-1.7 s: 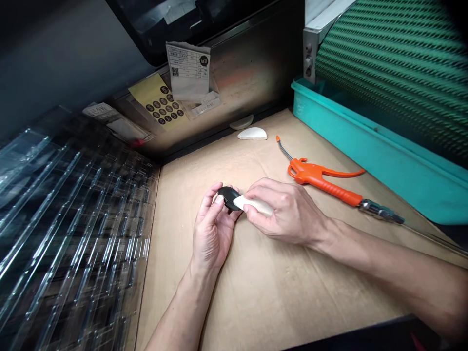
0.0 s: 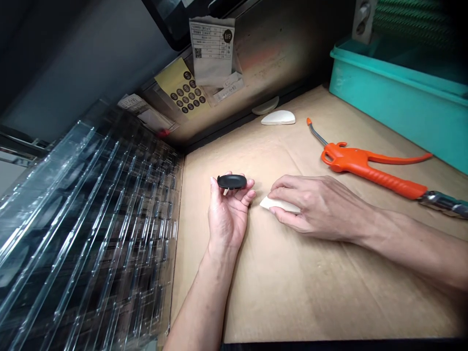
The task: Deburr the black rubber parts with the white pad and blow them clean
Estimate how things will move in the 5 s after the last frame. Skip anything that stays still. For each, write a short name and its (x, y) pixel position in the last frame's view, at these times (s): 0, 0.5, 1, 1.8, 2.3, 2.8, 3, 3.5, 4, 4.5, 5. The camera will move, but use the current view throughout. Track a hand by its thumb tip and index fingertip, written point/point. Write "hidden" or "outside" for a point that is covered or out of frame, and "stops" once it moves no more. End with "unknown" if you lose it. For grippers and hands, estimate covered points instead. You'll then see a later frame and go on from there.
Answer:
black round rubber part: (232, 181) (232, 183) (233, 183) (238, 180) (240, 183) (250, 183) (250, 184) (252, 186) (255, 187) (252, 186) (251, 187)
white half-moon pad: (280, 205) (280, 207) (279, 207) (279, 205) (281, 201) (279, 184) (274, 187) (276, 187) (277, 182) (272, 187) (273, 188)
left hand: (213, 176)/(234, 175) (212, 177)/(235, 176) (212, 177)/(236, 176) (231, 180)/(227, 170) (227, 176)/(228, 176) (238, 178)/(240, 170) (239, 179)/(242, 171) (241, 179)/(244, 171) (242, 180)/(247, 172) (240, 180)/(247, 172) (237, 179)/(247, 172)
right hand: (277, 204)/(275, 203) (276, 207)/(273, 205) (276, 206)/(274, 205) (275, 207)/(275, 205) (278, 201)/(273, 199) (275, 188)/(264, 183) (274, 191)/(262, 186) (274, 190)/(263, 185) (272, 190)/(264, 186) stops

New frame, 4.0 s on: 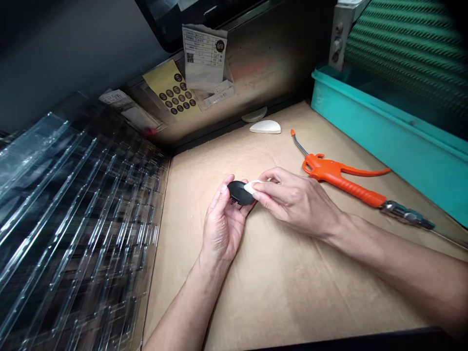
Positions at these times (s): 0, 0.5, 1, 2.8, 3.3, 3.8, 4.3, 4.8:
black round rubber part: (241, 193) (238, 192) (237, 193) (182, 196) (181, 198) (179, 199) (181, 199) (184, 198)
white half-moon pad: (260, 189) (256, 194) (257, 194) (262, 208) stops
orange air blow gun: (338, 176) (338, 176) (338, 176) hidden hidden (296, 196) (282, 209) (282, 203)
left hand: (228, 186)/(233, 178) (226, 186)/(233, 178) (224, 184)/(233, 178) (168, 189)/(180, 181) (168, 188)/(177, 184) (168, 189)/(175, 186) (171, 187)/(179, 184) (173, 187)/(181, 184)

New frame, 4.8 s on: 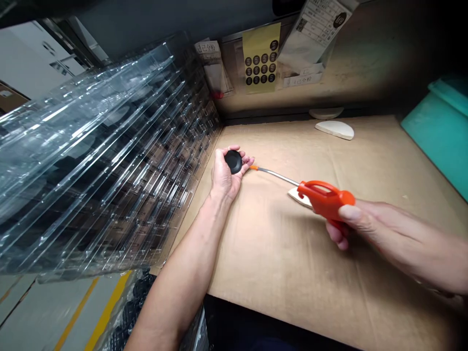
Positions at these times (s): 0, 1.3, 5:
black round rubber part: (233, 162) (277, 167) hidden
orange air blow gun: (333, 204) (400, 178) (406, 195)
left hand: (227, 148)/(236, 148) (296, 177)/(270, 138) unknown
right hand: (343, 213)/(340, 239) (373, 183)/(407, 194) (322, 186)/(321, 178)

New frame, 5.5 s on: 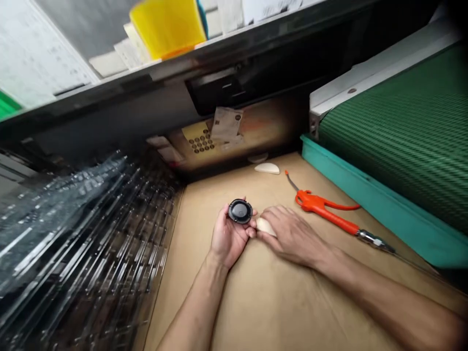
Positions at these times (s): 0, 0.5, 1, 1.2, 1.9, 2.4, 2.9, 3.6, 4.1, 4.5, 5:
black round rubber part: (240, 212) (246, 216) (250, 217) (252, 219) (260, 221) (259, 215) stops
white half-moon pad: (266, 227) (275, 221) (279, 212) (275, 215) (275, 224) (274, 222) (273, 223) (272, 225) (279, 213) (276, 215) (273, 223)
left hand: (232, 205)/(246, 200) (235, 208)/(252, 201) (239, 210)/(255, 204) (243, 211)/(258, 206) (253, 213)/(264, 207) (254, 213)/(256, 202) (252, 211)/(258, 203) (252, 212)/(260, 203) (252, 211)/(260, 201) stops
right hand: (260, 232)/(262, 225) (265, 223)/(267, 215) (271, 211)/(273, 203) (272, 213)/(270, 206) (273, 224)/(267, 217) (273, 221)/(267, 214) (269, 225)/(263, 215) (268, 225)/(263, 217) (275, 215)/(271, 206) (272, 216)/(267, 208) (270, 226)/(263, 219)

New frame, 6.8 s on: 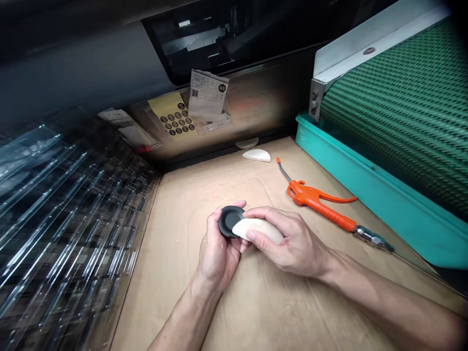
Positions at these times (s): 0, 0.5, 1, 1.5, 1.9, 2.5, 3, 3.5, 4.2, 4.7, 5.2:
black round rubber part: (232, 221) (240, 229) (240, 230) (239, 228) (243, 230) (236, 224) (240, 228) (239, 225) (241, 227) (236, 224) (241, 229)
white half-moon pad: (257, 229) (262, 214) (247, 224) (243, 233) (247, 218) (249, 235) (254, 219) (249, 235) (259, 212) (255, 236) (256, 221)
left hand: (222, 207)/(243, 203) (227, 208)/(256, 227) (225, 206)/(251, 236) (220, 204)/(252, 220) (224, 204)/(258, 223) (216, 203)/(249, 212) (226, 203)/(249, 222) (229, 205)/(250, 215) (230, 206)/(250, 224) (224, 208)/(246, 210) (234, 208)/(254, 221)
right hand: (252, 233)/(243, 215) (251, 219)/(248, 203) (251, 219)/(241, 211) (246, 229)/(236, 220) (251, 217)/(249, 210) (249, 240)/(237, 229) (252, 225)/(243, 215) (251, 237)/(240, 232) (256, 213)/(247, 210) (251, 234)/(248, 246) (254, 224)/(243, 219)

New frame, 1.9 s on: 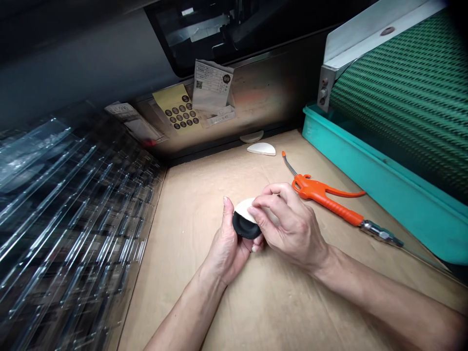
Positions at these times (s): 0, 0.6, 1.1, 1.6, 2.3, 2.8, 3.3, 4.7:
black round rubber part: (247, 222) (239, 216) (244, 220) (243, 217) (245, 219) (240, 217) (245, 221) (248, 221)
white half-moon pad: (251, 211) (252, 227) (257, 212) (253, 227) (263, 205) (258, 228) (260, 214) (271, 227)
left hand: (228, 197)/(262, 216) (220, 196)/(253, 205) (230, 196)/(253, 214) (233, 198)/(254, 208) (234, 199)/(254, 216) (228, 201)/(250, 203) (238, 201)/(258, 214) (238, 197)/(260, 206)
right hand: (255, 209)/(253, 202) (252, 231)/(241, 221) (256, 217)/(247, 207) (254, 228)/(244, 224) (260, 206)/(251, 203) (254, 226)/(251, 238) (257, 216)/(247, 211) (268, 224)/(272, 236)

